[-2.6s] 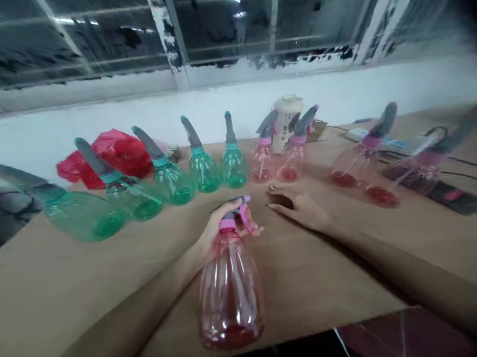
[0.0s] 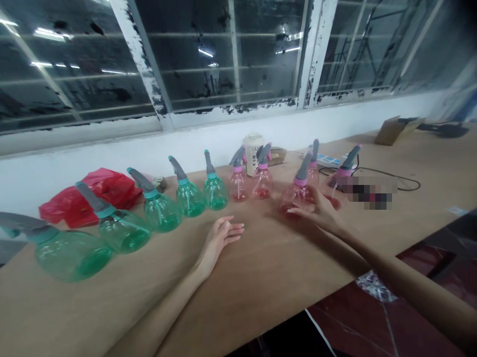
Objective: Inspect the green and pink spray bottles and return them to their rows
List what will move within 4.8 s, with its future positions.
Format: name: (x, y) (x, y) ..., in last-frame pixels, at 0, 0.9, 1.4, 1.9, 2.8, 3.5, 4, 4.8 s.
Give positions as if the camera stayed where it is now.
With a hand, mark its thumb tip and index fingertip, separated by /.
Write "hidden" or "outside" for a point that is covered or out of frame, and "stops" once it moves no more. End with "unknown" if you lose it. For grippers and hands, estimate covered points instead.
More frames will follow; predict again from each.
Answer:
pink spray bottle: (298, 193) (286, 177) stops
pink spray bottle: (312, 173) (312, 173) (310, 174) (300, 192) (263, 259) (243, 251) (212, 268) (215, 275)
left hand: (229, 221)/(233, 219) (234, 224)/(235, 222) (228, 220)/(234, 223) (229, 219)/(234, 223) (271, 243)/(258, 204) (247, 221)/(249, 206) (212, 229)/(220, 220) (215, 222)/(226, 222)
right hand: (291, 212)/(299, 188) (279, 189)/(297, 168) (304, 164)/(318, 160) unknown

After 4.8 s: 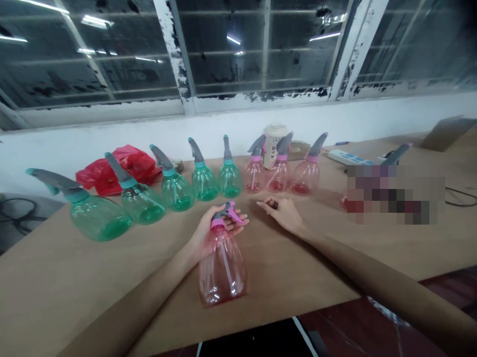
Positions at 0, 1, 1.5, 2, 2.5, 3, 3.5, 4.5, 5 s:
pink spray bottle: (221, 258) (219, 278) (223, 274) (218, 272) (223, 273) (222, 271) (223, 270) (243, 263) (260, 231)
left hand: (227, 207)/(237, 209) (234, 206)/(247, 222) (230, 207)/(248, 219) (231, 204)/(247, 220) (231, 207)/(246, 218) (230, 206)/(243, 215) (229, 206)/(244, 214) (233, 207)/(242, 213) (247, 231)/(243, 208)
right hand: (260, 204)/(264, 211) (257, 214)/(254, 202) (258, 215)/(255, 202) (257, 215)/(255, 202) (258, 215)/(254, 204) (258, 216)/(253, 204) (258, 216)/(253, 205) (240, 243)/(244, 230) (264, 261)/(267, 215)

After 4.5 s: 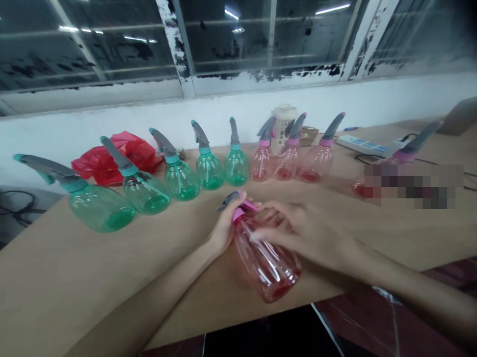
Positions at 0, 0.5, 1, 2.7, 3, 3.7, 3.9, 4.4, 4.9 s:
pink spray bottle: (261, 251) (280, 215) (351, 181) (317, 159) stops
pink spray bottle: (385, 174) (385, 174) (385, 174) hidden (404, 203) (247, 230) (246, 239) (238, 239) (233, 244)
left hand: (243, 194)/(252, 200) (261, 218)/(254, 195) (268, 232)/(265, 205) (266, 225)/(264, 209) (267, 228)/(263, 211) (239, 204)/(237, 188) (227, 194)/(228, 185) (229, 192)/(239, 194) (228, 196)/(240, 197)
right hand: (257, 230)/(258, 217) (281, 248)/(281, 201) (334, 192)/(361, 173) unknown

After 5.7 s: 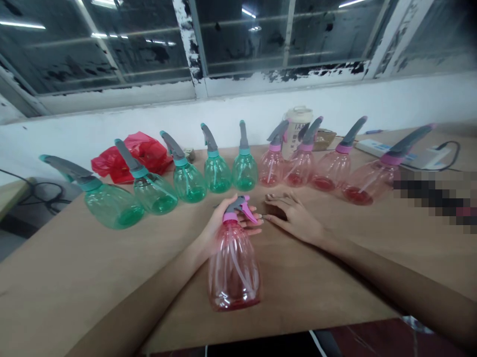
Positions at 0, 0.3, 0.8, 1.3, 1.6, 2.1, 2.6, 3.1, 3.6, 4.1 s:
pink spray bottle: (233, 259) (234, 258) (232, 262) (233, 261) (235, 275) (236, 265) (238, 267) (234, 260) (233, 264) (241, 259)
left hand: (236, 197)/(253, 207) (235, 197)/(252, 205) (239, 197)/(252, 209) (237, 197)/(253, 208) (246, 200)/(254, 217) (238, 197)/(257, 210) (244, 200)/(250, 207) (234, 192)/(253, 207) (244, 199)/(249, 204) (232, 190)/(251, 206)
right hand: (266, 217)/(264, 204) (266, 217)/(264, 204) (267, 217)/(264, 204) (266, 218)/(264, 203) (265, 219)/(264, 203) (266, 216)/(264, 204) (267, 214)/(265, 204) (265, 218)/(266, 202) (265, 221)/(265, 202) (270, 209)/(266, 204)

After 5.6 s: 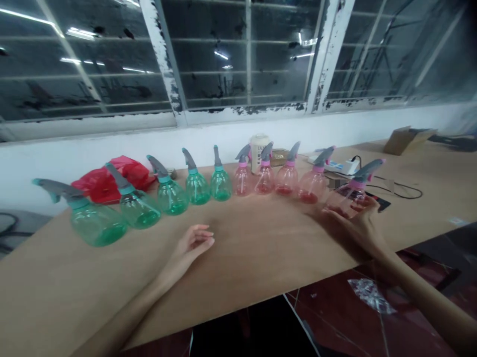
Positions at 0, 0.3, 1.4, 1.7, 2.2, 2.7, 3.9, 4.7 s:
pink spray bottle: (348, 197) (346, 197) (335, 194) stops
green spray bottle: (93, 218) (93, 218) (123, 267) (210, 251) (248, 242) (256, 250) stops
left hand: (214, 240)/(208, 229) (132, 263)/(125, 259) (133, 290)/(117, 255) (215, 280)/(205, 240) (218, 226)/(220, 227) (211, 227)/(211, 222) (214, 229)/(211, 219) (215, 231)/(212, 218)

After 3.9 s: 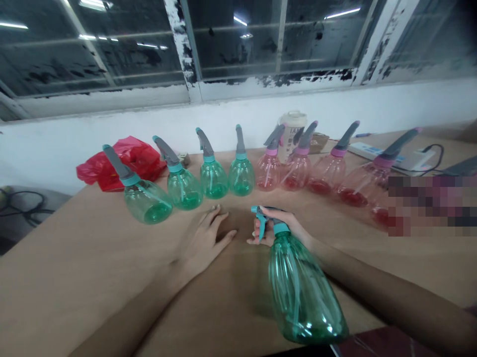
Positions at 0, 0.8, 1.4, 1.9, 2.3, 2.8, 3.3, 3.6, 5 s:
green spray bottle: (300, 280) (295, 274) (301, 282) (293, 271) (303, 280) (299, 273) (300, 277) (297, 273) (84, 269)
left hand: (233, 231)/(228, 216) (234, 233)/(229, 216) (237, 239)/(229, 216) (237, 238)/(229, 216) (237, 239)/(230, 216) (237, 238)/(230, 216) (237, 237)/(230, 217) (237, 238)/(230, 216) (108, 280)/(86, 250)
right hand: (262, 208)/(257, 217) (264, 200)/(251, 218) (261, 205)/(251, 222) (263, 201)/(250, 216) (263, 207)/(258, 224) (266, 199)/(252, 218) (264, 204)/(262, 222) (266, 199)/(256, 217) (91, 253)/(117, 222)

